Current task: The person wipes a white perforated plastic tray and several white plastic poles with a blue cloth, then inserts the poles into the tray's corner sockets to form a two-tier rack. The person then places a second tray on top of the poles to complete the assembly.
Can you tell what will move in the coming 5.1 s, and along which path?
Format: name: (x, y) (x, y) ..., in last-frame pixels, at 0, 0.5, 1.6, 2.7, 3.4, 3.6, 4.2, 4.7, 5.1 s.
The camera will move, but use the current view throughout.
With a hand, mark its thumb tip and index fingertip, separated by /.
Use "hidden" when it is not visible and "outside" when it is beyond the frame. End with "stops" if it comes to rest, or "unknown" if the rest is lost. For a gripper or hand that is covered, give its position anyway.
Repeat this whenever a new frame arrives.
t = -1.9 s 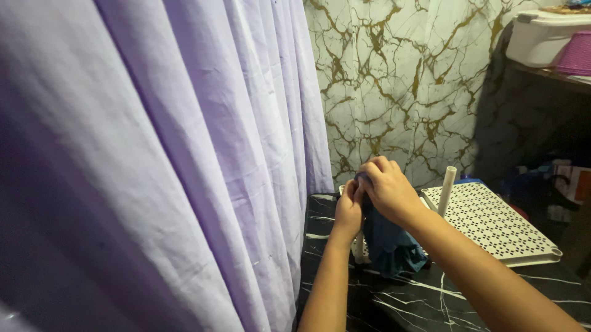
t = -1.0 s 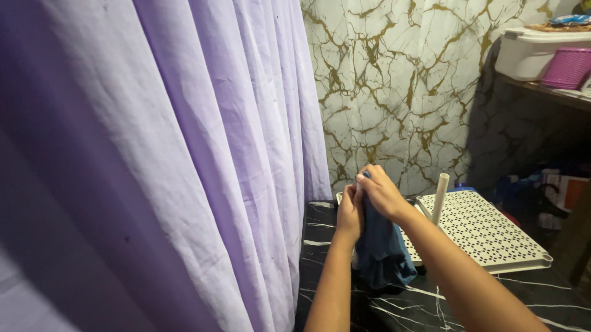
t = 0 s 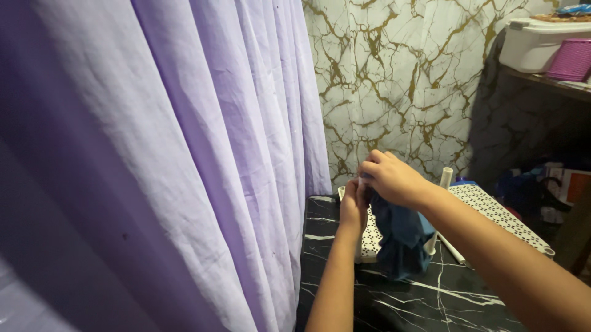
blue cloth: (402, 235) (383, 234) (364, 238) (371, 248) (401, 260) (464, 294) (471, 260) stops
white perforated tray with poles: (377, 231) (406, 229) (399, 228) (387, 219) (385, 218) (378, 220) (374, 226) (399, 211) (367, 219)
left hand: (363, 182)/(368, 184) (363, 182)/(366, 182) (358, 184)/(361, 184) (363, 185)/(360, 186) (357, 183)/(363, 181) (344, 183)/(352, 182) (331, 182)/(314, 175) (348, 176)/(346, 162) (320, 182)/(328, 190)
right hand: (365, 182)/(362, 175) (362, 169)/(361, 175) (364, 169)/(363, 173) (355, 239)/(359, 233) (397, 277)/(386, 258) (445, 288)/(436, 274) (395, 263)/(392, 256) (351, 231)/(359, 226) (401, 217)/(401, 211)

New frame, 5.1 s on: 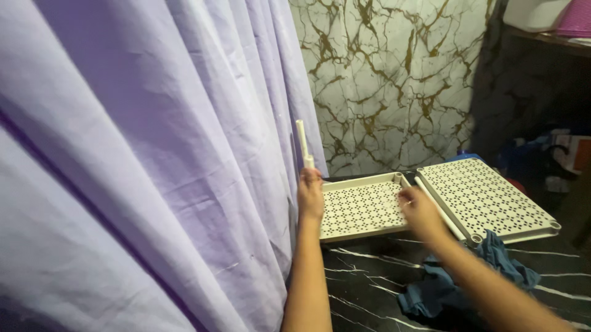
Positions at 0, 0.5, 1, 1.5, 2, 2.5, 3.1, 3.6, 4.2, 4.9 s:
blue cloth: (462, 284) (462, 284) (462, 284) (462, 284) (462, 284) (462, 284) (462, 284) (462, 284) (462, 284) (415, 239)
white perforated tray with poles: (362, 207) (366, 212) (367, 212) (364, 211) (368, 211) (363, 204) (360, 198) (359, 201) (374, 212) (368, 202)
white plastic pole: (440, 209) (432, 205) (463, 174) (437, 180) (447, 180) (432, 171) (427, 164) (430, 169) (444, 173) (444, 173)
left hand: (309, 171)/(319, 178) (306, 173)/(309, 178) (307, 171)/(307, 175) (306, 169)/(308, 173) (308, 170)/(309, 175) (312, 170)/(312, 171) (311, 175)/(313, 180) (313, 179)/(313, 185) (321, 200)/(320, 205) (328, 217)/(324, 202)
right hand: (399, 202)/(399, 196) (442, 230)/(444, 224) (436, 206)/(441, 203) (424, 211)/(431, 203) (429, 213)/(438, 206) (422, 205)/(428, 195) (415, 199)/(423, 189) (415, 202)/(424, 192) (432, 263)/(452, 240) (381, 201)/(371, 179)

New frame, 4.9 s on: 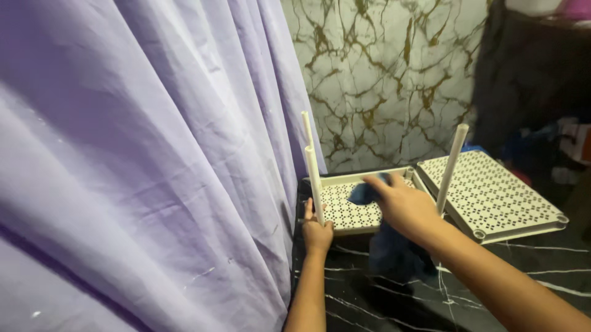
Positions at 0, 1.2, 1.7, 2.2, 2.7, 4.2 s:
blue cloth: (397, 244) (365, 214) (371, 221) (371, 216) (389, 218) (397, 217)
white perforated tray with poles: (368, 205) (380, 201) (375, 200) stops
right hand: (379, 203)/(369, 180) (327, 196)/(323, 189) (340, 220)/(323, 214) (329, 205)/(322, 198) (358, 198)/(357, 192) (342, 217)/(334, 209)

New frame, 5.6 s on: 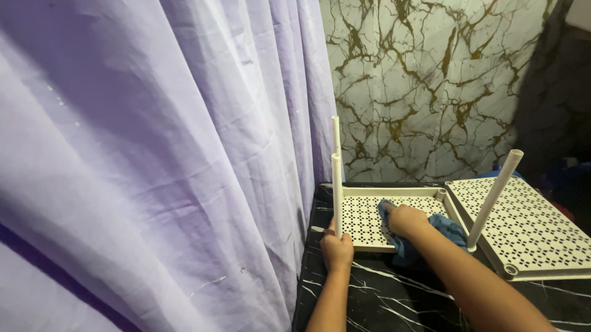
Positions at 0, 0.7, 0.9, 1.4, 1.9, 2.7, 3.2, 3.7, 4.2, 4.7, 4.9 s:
blue cloth: (434, 235) (431, 253) (454, 253) (443, 243) (430, 239) (427, 232) (420, 233) (414, 234) (416, 236) (423, 235) (428, 238)
right hand: (391, 214)/(386, 206) (407, 239)/(391, 245) (427, 243)/(427, 240) (384, 244)/(373, 236) (376, 216)/(373, 207) (407, 207)/(421, 201) (361, 224)/(354, 208) (365, 241)/(347, 238) (361, 236)/(344, 230) (376, 221)/(376, 208) (404, 215)/(405, 205)

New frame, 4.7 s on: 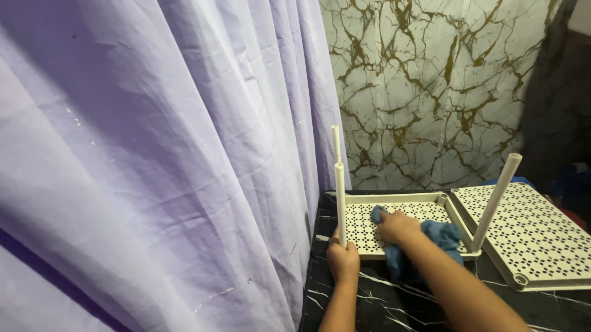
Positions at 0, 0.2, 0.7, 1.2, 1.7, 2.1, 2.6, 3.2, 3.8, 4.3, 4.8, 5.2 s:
blue cloth: (429, 242) (435, 244) (434, 244) (426, 243) (417, 239) (439, 240) (438, 245) (452, 245) (500, 322) (456, 310) (456, 316) (470, 324)
white perforated tray with poles: (404, 223) (402, 225) (400, 224) (400, 223) (407, 221) (405, 223) (402, 225) (398, 226) (404, 249) (409, 227) stops
left hand: (347, 242)/(341, 223) (347, 241)/(341, 223) (346, 241)/(340, 223) (346, 240)/(341, 223) (348, 240)/(341, 223) (347, 243)/(341, 223) (345, 243)/(340, 222) (345, 241)/(339, 222) (342, 226)/(329, 220) (384, 239)/(381, 216) (376, 248)/(387, 243) (373, 249)/(380, 239)
right hand: (381, 228)/(382, 215) (410, 222)/(411, 211) (408, 220)/(413, 211) (354, 245)/(348, 227) (357, 223)/(358, 209) (393, 217)/(396, 207) (411, 229)/(414, 222) (418, 255)/(415, 252) (490, 291)/(486, 268) (402, 272)/(407, 260) (391, 282)/(390, 259) (441, 278)/(443, 267)

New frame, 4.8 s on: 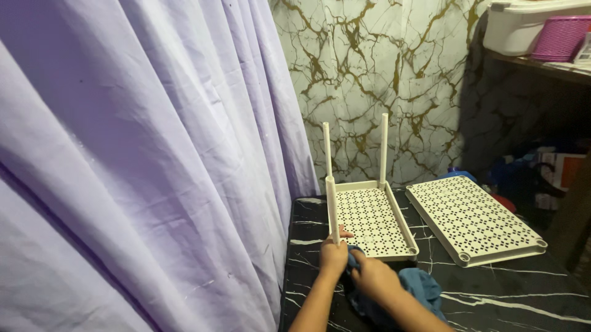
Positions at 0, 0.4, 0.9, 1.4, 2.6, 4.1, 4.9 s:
blue cloth: (411, 293) (424, 300) (391, 300) (414, 304) (412, 283) (404, 259) (423, 246)
white perforated tray with poles: (369, 220) (369, 221) (372, 222) (372, 222) (371, 249) (374, 239) (362, 251)
left hand: (342, 243)/(351, 237) (339, 244)/(345, 234) (344, 242)/(330, 226) (346, 243)/(333, 226) (318, 239)/(317, 232) (314, 226)/(312, 230) (313, 228)/(311, 230)
right hand: (355, 271)/(354, 251) (398, 263)/(399, 254) (351, 267)/(351, 254) (397, 269)/(394, 254) (394, 237)/(386, 211) (341, 243)/(334, 239) (375, 212)/(379, 209)

